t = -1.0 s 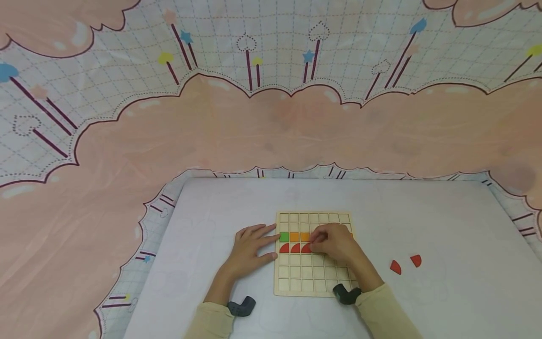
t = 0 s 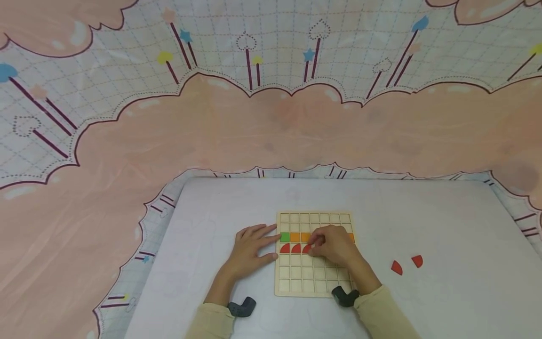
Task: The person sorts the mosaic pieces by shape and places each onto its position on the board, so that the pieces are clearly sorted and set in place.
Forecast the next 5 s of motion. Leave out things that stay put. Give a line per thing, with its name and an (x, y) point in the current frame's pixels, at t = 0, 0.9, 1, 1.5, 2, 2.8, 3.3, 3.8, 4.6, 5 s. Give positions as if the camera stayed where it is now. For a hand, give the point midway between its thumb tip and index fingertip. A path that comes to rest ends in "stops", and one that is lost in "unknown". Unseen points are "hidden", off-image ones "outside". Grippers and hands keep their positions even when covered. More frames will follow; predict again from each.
red quarter-circle mosaic piece: (418, 261) (418, 261) (418, 261) (418, 261) (414, 256) (394, 245) (372, 242) (351, 240) (322, 248) (317, 247)
right hand: (304, 249) (372, 245) (380, 246) (401, 253) (405, 256) (384, 248) (360, 242) (344, 238) (318, 243) (314, 243)

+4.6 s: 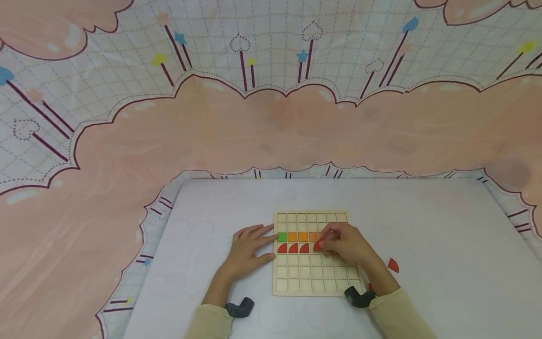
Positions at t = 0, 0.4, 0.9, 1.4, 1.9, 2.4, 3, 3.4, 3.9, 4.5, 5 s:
right hand: (315, 242) (311, 243) (311, 244) (312, 245) (313, 247) (312, 248) (313, 248) (313, 248) (322, 247) (363, 249) (383, 258)

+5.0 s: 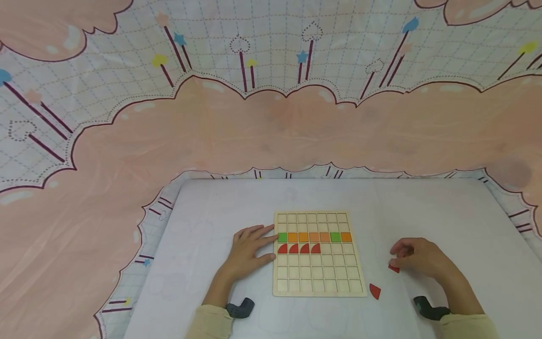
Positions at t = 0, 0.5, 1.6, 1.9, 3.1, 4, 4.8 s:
red quarter-circle mosaic piece: (394, 266) (393, 265) (390, 256) (391, 255) (357, 247) (328, 246) (326, 248)
right hand: (384, 258) (388, 265) (383, 258) (383, 258) (348, 246) (323, 243) (322, 246)

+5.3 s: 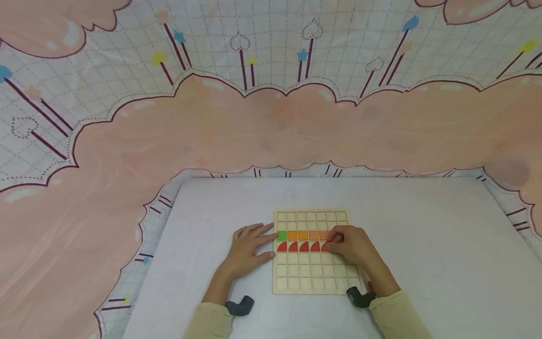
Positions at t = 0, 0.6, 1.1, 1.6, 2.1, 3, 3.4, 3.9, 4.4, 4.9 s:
red quarter-circle mosaic piece: (371, 286) (371, 286) (371, 286) (371, 286) (371, 286) (367, 265) (367, 254) (343, 245) (336, 245) (335, 246)
right hand: (322, 244) (332, 247) (354, 262) (361, 271) (360, 271) (360, 263) (361, 255) (340, 247) (333, 246) (332, 246)

